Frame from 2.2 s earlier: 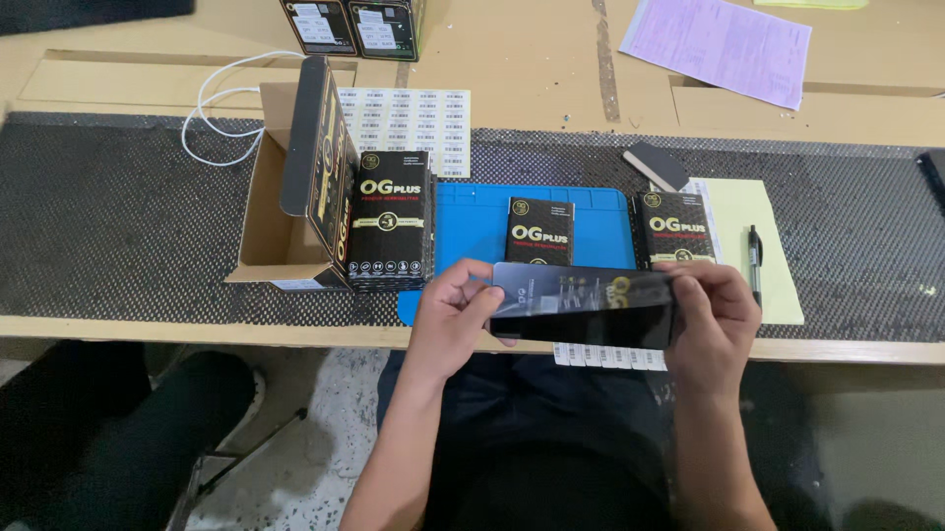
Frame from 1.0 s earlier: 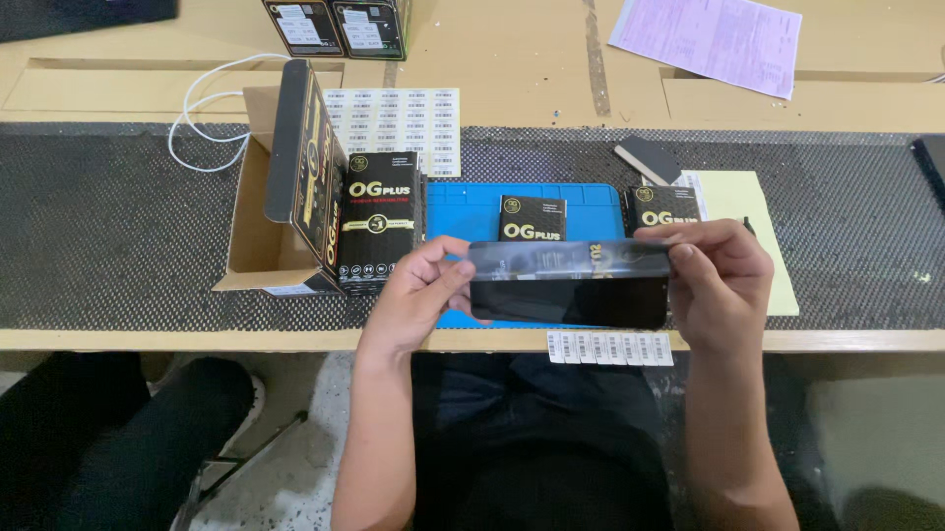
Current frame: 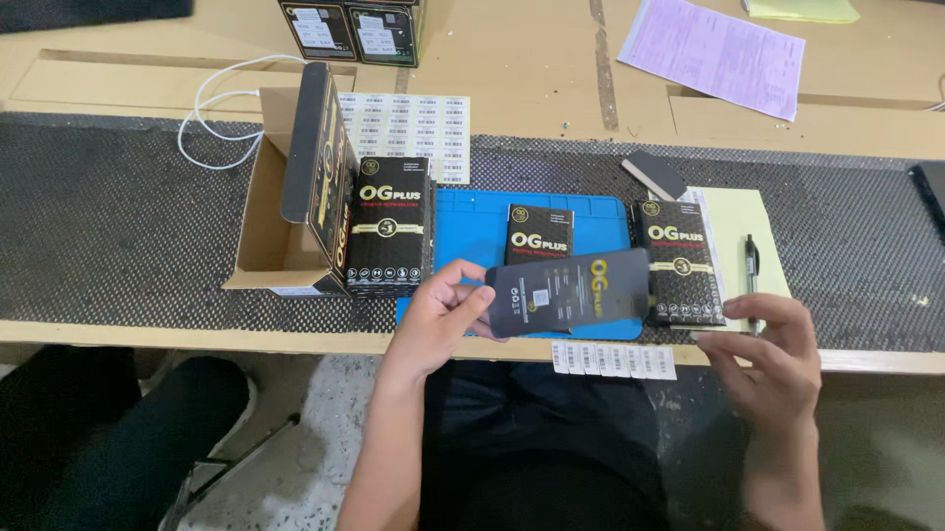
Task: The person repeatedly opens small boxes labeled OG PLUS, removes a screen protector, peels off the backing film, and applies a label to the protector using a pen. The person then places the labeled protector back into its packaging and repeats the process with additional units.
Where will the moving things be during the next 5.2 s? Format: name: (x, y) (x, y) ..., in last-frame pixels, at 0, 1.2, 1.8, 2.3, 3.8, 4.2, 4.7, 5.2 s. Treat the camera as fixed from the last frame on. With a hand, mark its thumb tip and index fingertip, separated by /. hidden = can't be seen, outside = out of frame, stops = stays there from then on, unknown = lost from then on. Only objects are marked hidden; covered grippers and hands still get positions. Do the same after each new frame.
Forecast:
phone screen with OG PLUS film: (567, 294) (562, 241) (570, 239) (559, 238) (586, 281) (579, 288) (589, 284) (594, 284)
left hand: (494, 295)/(494, 291) (531, 307)/(514, 272) (537, 320)/(535, 280) (536, 323)/(528, 282) (553, 306)/(572, 306) (568, 316)/(573, 298) (517, 304)/(559, 276) (551, 310)/(567, 286)
right hand: (693, 344)/(696, 342) (577, 323)/(573, 276) (554, 311)/(555, 303) (609, 295)/(557, 300) (590, 326)/(588, 287) (585, 331)/(585, 290) (600, 327)/(595, 291) (607, 322)/(607, 283)

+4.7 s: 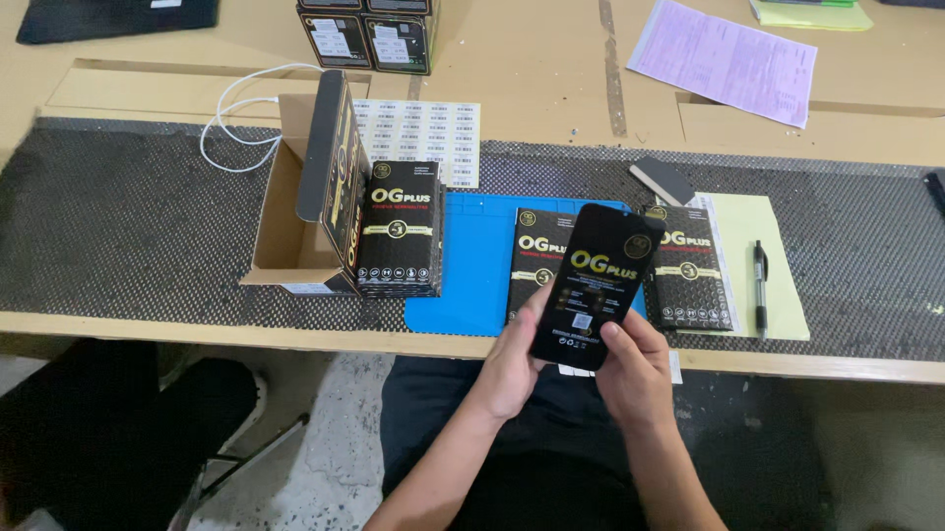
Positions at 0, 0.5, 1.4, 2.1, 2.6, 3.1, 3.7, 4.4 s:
phone screen with OG PLUS film: (595, 286) (600, 286) (522, 264) (532, 270) (539, 262) (537, 282) stops
black pen: (760, 289) (760, 289) (760, 289) (760, 289) (760, 289) (760, 289) (780, 285) (679, 353)
small white barcode label: hidden hidden hidden (608, 344) (535, 297) (529, 303) stops
left hand: (523, 304)/(565, 277) (557, 311)/(573, 288) (534, 327)/(554, 280) (531, 348)/(557, 286) (534, 339)/(549, 286) (531, 307)/(543, 296) (521, 298)/(544, 282) (532, 308)/(548, 281)
right hand: (606, 329)/(601, 293) (613, 325)/(613, 286) (602, 394)/(598, 377) (618, 340)/(612, 347) (522, 297)/(543, 298) (578, 303)/(615, 284) (774, 310)/(797, 278) (643, 349)/(744, 258)

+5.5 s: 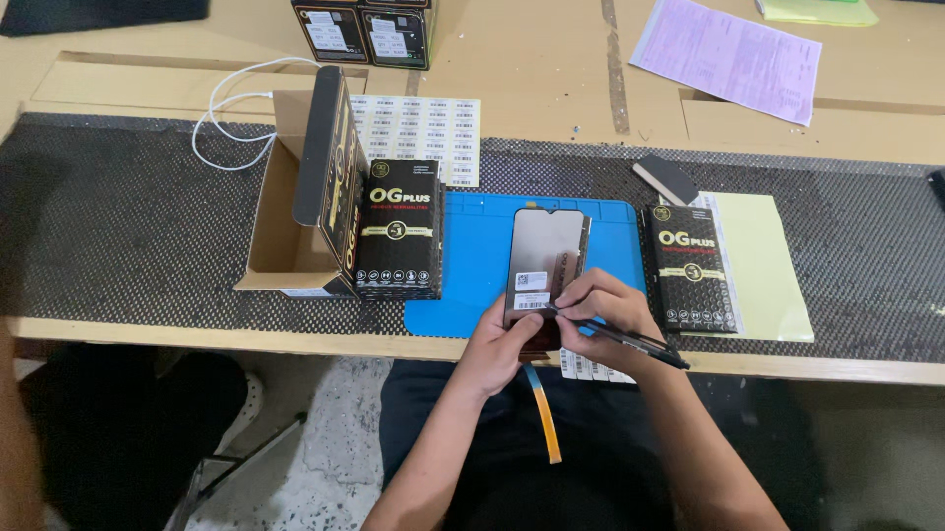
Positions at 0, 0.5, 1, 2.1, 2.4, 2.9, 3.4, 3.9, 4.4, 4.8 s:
phone screen with OG PLUS film: (542, 274) (542, 276) (542, 276) (544, 281) (598, 281) (701, 299) (770, 291) (682, 275) hidden hidden
black OG PLUS sleeve: (585, 243) (585, 243) (585, 243) (585, 243) (585, 243) (583, 235) (596, 297) (666, 306) (709, 260) (702, 261)
black pen: (623, 336) (628, 335) (626, 332) (799, 285) (822, 288) stops
left hand: (540, 321)/(545, 295) (542, 323)/(545, 293) (541, 320)/(544, 290) (560, 364)/(556, 280) (587, 349)/(601, 282) (641, 286)/(606, 225) (568, 341)/(603, 246) (624, 357)/(640, 264) (613, 338)/(571, 246) (440, 296)/(411, 248)
right hand: (557, 317)/(568, 317) (555, 317)/(568, 319) (555, 317)/(570, 318) (768, 307)/(806, 267) (711, 337)/(707, 307) (685, 314)/(678, 298) (750, 309)/(764, 286) (663, 349)/(661, 286) (718, 317)/(740, 264) (718, 292)/(723, 261)

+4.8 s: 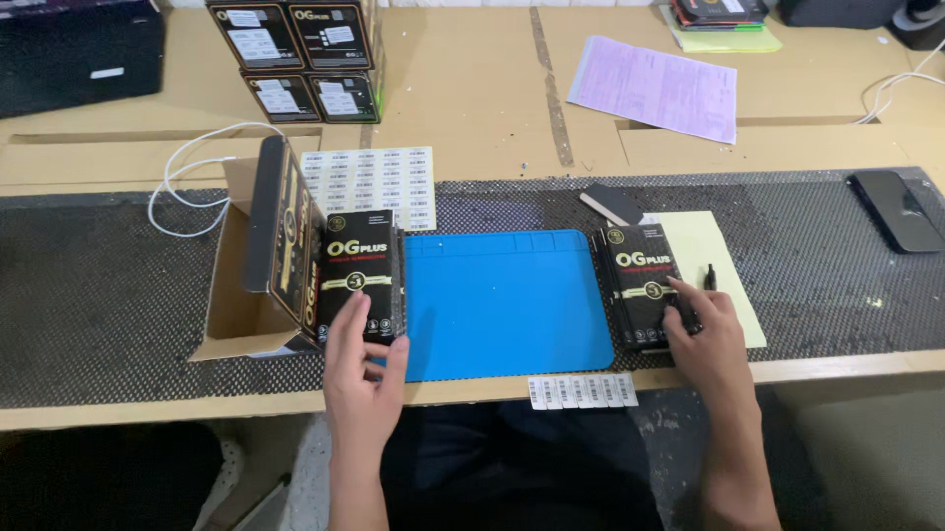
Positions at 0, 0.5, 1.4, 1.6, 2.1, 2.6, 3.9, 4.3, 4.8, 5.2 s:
black OG PLUS sleeve: (357, 274) (423, 342) (542, 379) (513, 333) (502, 312) (509, 303) (449, 317) stops
phone screen with OG PLUS film: hidden hidden (621, 373) (662, 323) (633, 328) (612, 336) (502, 283) (515, 279) (505, 274) (501, 283)
left hand: (403, 343)/(371, 299) (387, 379)/(379, 375) (519, 423)/(503, 332) (511, 389)/(469, 350) (510, 380)/(470, 310) (517, 369)/(479, 318) (493, 340)/(504, 312) (502, 347)/(517, 307) (508, 371)/(509, 303) (511, 388)/(514, 294)
right hand: (671, 309)/(673, 279) (628, 358)/(613, 344) (612, 394)/(588, 384) (708, 346)/(688, 344) (696, 347)/(680, 346) (679, 337)/(663, 334) (531, 367)/(553, 303) (529, 359)/(545, 303) (530, 372)/(537, 326) (524, 385)/(513, 369)

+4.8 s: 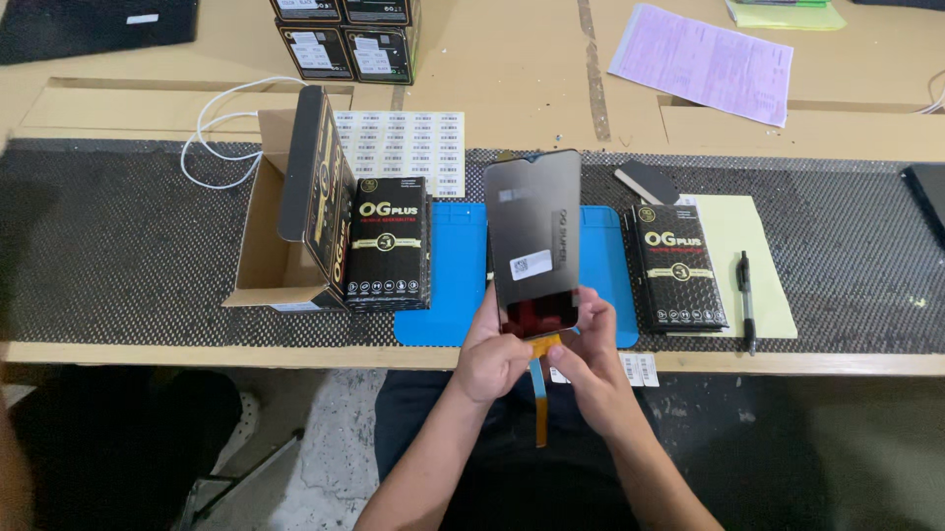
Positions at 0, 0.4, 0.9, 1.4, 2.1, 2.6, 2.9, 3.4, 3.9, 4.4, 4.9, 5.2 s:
phone screen with OG PLUS film: (534, 245) (532, 253) (532, 252) (530, 238) (543, 236) (550, 243) (549, 247) (543, 250) (545, 258) (545, 257) (569, 337) (597, 304)
left hand: (531, 342)/(537, 274) (537, 357)/(546, 264) (537, 316)/(542, 256) (528, 290)/(533, 235) (544, 297)/(550, 243) (538, 308)/(543, 260) (536, 310)/(546, 265) (548, 295)/(548, 252) (567, 304)/(555, 263) (561, 314)/(546, 262) (548, 400)/(576, 336) (553, 338)/(574, 305)
right hand: (553, 345)/(563, 300) (547, 357)/(537, 341) (570, 345)/(570, 380) (540, 347)/(529, 345) (556, 372)/(555, 337) (561, 344)/(565, 335) (564, 348)/(567, 340) (548, 311)/(582, 235) (534, 355)/(588, 245) (591, 331)/(586, 287) (570, 333)/(618, 203) (634, 343)/(612, 315)

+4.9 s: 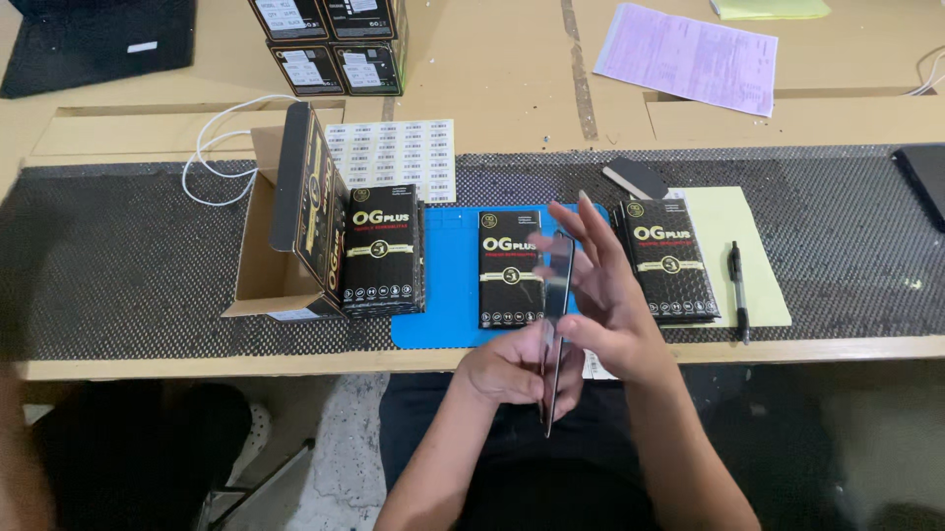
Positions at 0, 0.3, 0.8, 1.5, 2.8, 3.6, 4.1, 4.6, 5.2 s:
phone screen with OG PLUS film: (555, 332) (580, 299) (546, 320) (561, 259) (555, 301) (609, 292) (583, 271) (569, 267) (525, 233)
left hand: (540, 396)/(566, 331) (543, 334)/(563, 302) (521, 288)/(531, 262) (567, 319)/(532, 295) (578, 349)/(580, 344) (549, 343)/(556, 333) (537, 343)/(538, 331) (523, 325)/(529, 322) (496, 304)/(496, 327)
right hand: (550, 328)/(592, 199) (606, 333)/(587, 307) (545, 391)/(556, 357) (571, 262)/(566, 249) (562, 332)/(527, 267) (615, 314)/(582, 211) (627, 282)/(616, 238) (642, 234)/(645, 221) (562, 402)/(561, 398)

